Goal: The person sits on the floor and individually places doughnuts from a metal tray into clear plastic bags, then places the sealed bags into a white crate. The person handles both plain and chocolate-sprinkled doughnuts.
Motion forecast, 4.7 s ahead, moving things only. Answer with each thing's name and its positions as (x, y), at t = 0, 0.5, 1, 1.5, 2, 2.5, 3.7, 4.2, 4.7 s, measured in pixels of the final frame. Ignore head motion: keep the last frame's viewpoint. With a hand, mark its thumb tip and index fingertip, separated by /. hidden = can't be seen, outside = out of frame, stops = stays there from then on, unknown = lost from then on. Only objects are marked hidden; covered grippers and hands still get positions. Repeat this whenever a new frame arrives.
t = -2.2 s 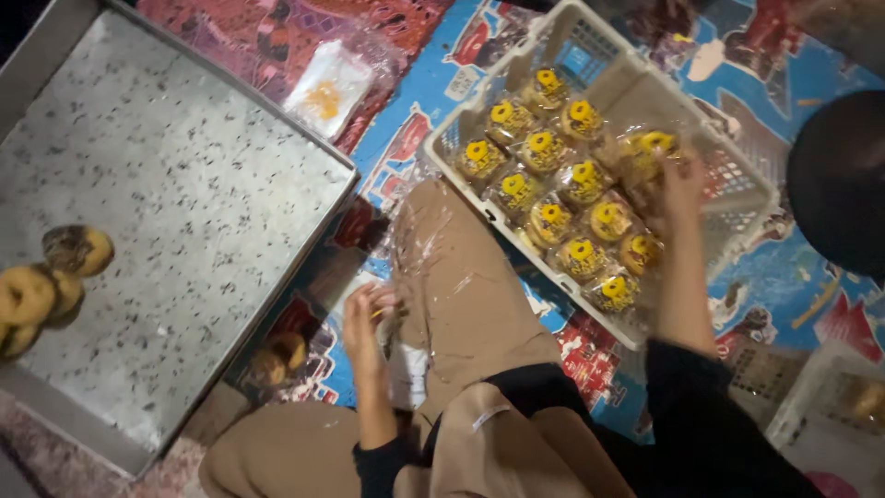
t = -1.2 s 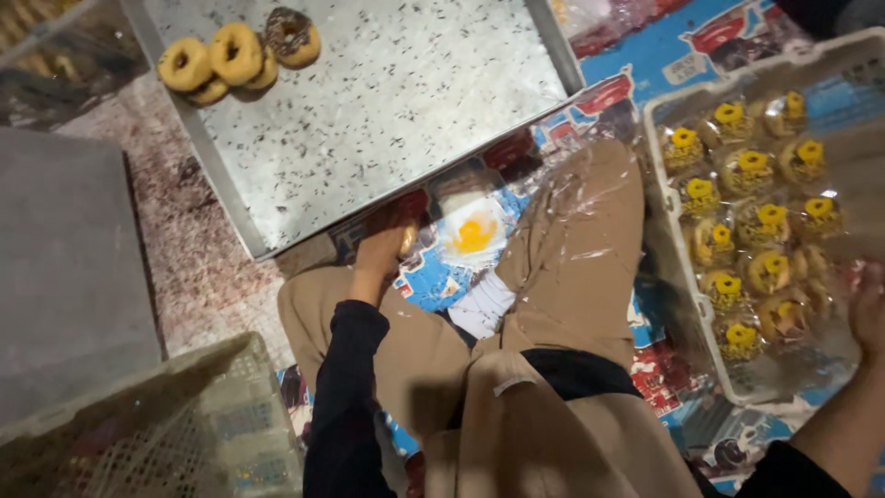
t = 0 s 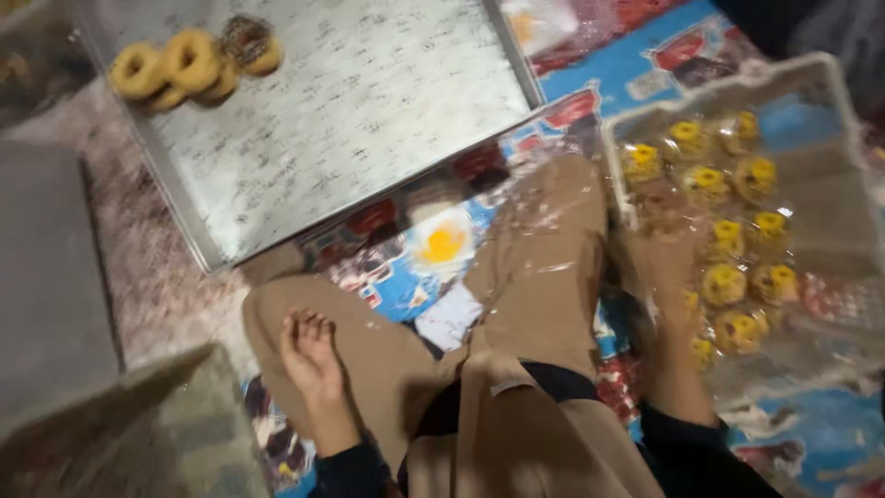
chocolate-sprinkled doughnut: (250, 46) (250, 46) (250, 46) (251, 106) (246, 316) (387, 373) (371, 392) (337, 377) (355, 366)
clear plastic bag with yellow logo: hidden (433, 252) (249, 276) (189, 316) (228, 329) (381, 368) (368, 388) (335, 375) (353, 363)
left hand: (292, 319)/(303, 308) (324, 326)/(321, 307) (222, 299)/(209, 291) (154, 337)/(165, 313) (215, 329)/(196, 290) (371, 337)/(383, 324) (353, 371)/(362, 368) (306, 377)/(304, 356) (304, 349)/(316, 344)
right hand: (611, 227)/(623, 209) (427, 237)/(434, 233) (308, 236)/(321, 199) (249, 139)/(258, 111) (290, 336)/(278, 308) (350, 350)/(335, 333) (343, 394)/(319, 386) (409, 313)/(364, 261) (348, 342)/(338, 325)

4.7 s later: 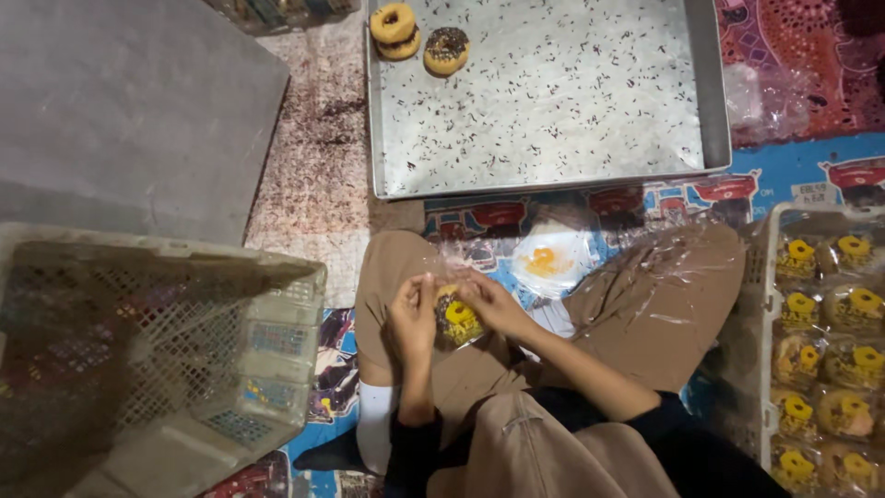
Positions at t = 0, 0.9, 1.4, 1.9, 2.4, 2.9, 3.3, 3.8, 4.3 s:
chocolate-sprinkled doughnut: (458, 315) (465, 221) (474, 231) stops
chocolate-sprinkled doughnut: (447, 51) (447, 51) (447, 51) (429, 54) (473, 238) (460, 234) (529, 334) (498, 340) (515, 352)
clear plastic bag with yellow logo: (458, 313) (465, 221) (474, 234) stops
clear plastic bag with yellow logo: hidden (540, 250) (558, 180) (327, 214) (428, 219) (474, 247) (539, 334) (507, 343) (521, 354)
left hand: (426, 279)/(433, 281) (485, 230)/(461, 232) (551, 273)/(528, 243) (292, 218)/(301, 200) (389, 223)/(395, 185) (467, 240)/(468, 197) (521, 291)/(531, 285) (496, 307)/(514, 301) (502, 334)/(499, 336)
right hand: (461, 291)/(455, 275) (545, 236)/(547, 236) (533, 239)/(538, 196) (413, 72)/(440, 35) (471, 255)/(482, 210) (513, 277)/(525, 268) (529, 285)/(533, 262) (554, 254)/(556, 240) (525, 328)/(520, 311)

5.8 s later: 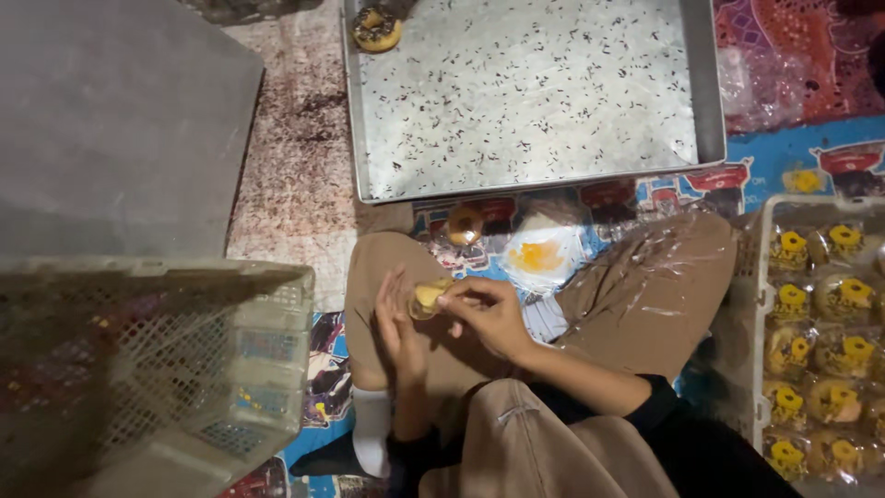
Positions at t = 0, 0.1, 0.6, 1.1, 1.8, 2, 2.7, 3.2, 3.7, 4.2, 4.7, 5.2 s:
chocolate-sprinkled doughnut: (430, 299) (432, 314) (441, 338) (395, 268) (458, 221) stops
chocolate-sprinkled doughnut: (376, 29) (376, 29) (376, 29) (376, 29) (376, 29) (376, 29) (372, 34) (479, 244) (515, 227) (475, 236) (481, 238) (528, 330)
clear plastic bag with yellow logo: (430, 299) (432, 311) (438, 333) (395, 273) (458, 225) stops
clear plastic bag with yellow logo: hidden hidden hidden hidden (537, 239) (564, 228) (313, 267) (430, 226) (447, 230) (465, 247) (480, 250) (538, 333)
left hand: (401, 314)/(402, 288) (407, 302)/(413, 285) (392, 292)/(403, 292) (376, 283)/(374, 285) (527, 226)/(505, 209) (591, 267)/(600, 243) (264, 266)/(278, 242) (388, 228)/(405, 204) (406, 238)/(414, 217) (423, 252)/(422, 217) (472, 243)/(483, 208) (524, 287)/(536, 278)
right hand: (447, 304)/(444, 302) (450, 303)/(446, 301) (448, 337)/(454, 327) (431, 280)/(430, 287) (543, 239)/(544, 236) (561, 270)/(556, 240) (356, 54)/(372, 18) (482, 267)/(494, 224) (518, 266)/(539, 219) (501, 277)/(508, 225) (528, 298)/(521, 301) (545, 293)/(537, 276)

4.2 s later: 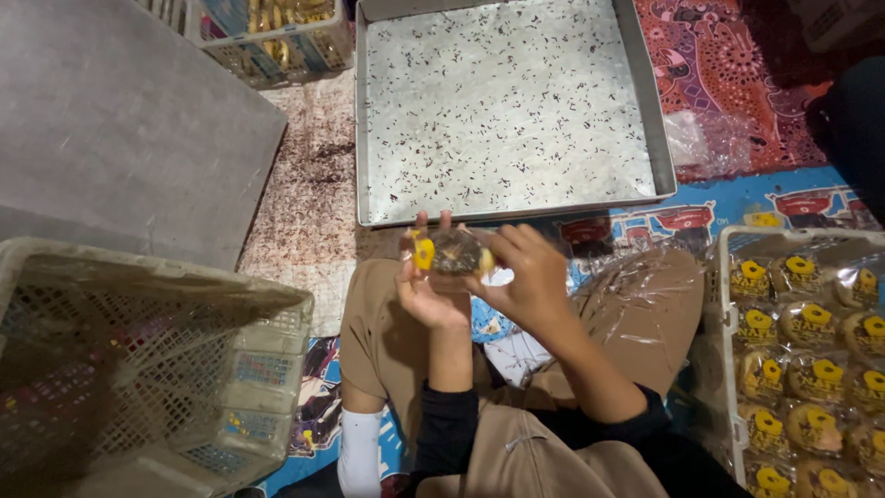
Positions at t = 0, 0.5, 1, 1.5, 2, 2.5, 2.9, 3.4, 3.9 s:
chocolate-sprinkled doughnut: (458, 255) (466, 261) (507, 347) (464, 340) (451, 332) (439, 324) (457, 304) (428, 331) (434, 332)
clear plastic bag with yellow logo: (442, 255) (457, 259) (508, 339) (467, 337) (452, 328) (439, 320) (457, 299) (426, 322) (435, 333)
left hand: (407, 260)/(408, 230) (452, 255)/(465, 228) (499, 301)/(512, 294) (465, 303)/(482, 286) (478, 322)/(480, 316) (414, 292)/(430, 283) (424, 314)/(406, 290) (391, 295)/(397, 296) (416, 334)/(411, 331)
right hand: (473, 281)/(478, 233) (495, 299)/(488, 300) (511, 297)/(502, 278) (555, 242)/(555, 229) (490, 316)/(484, 295) (607, 259)/(603, 227) (456, 310)/(463, 256) (449, 287)/(443, 288) (477, 356)/(465, 325)

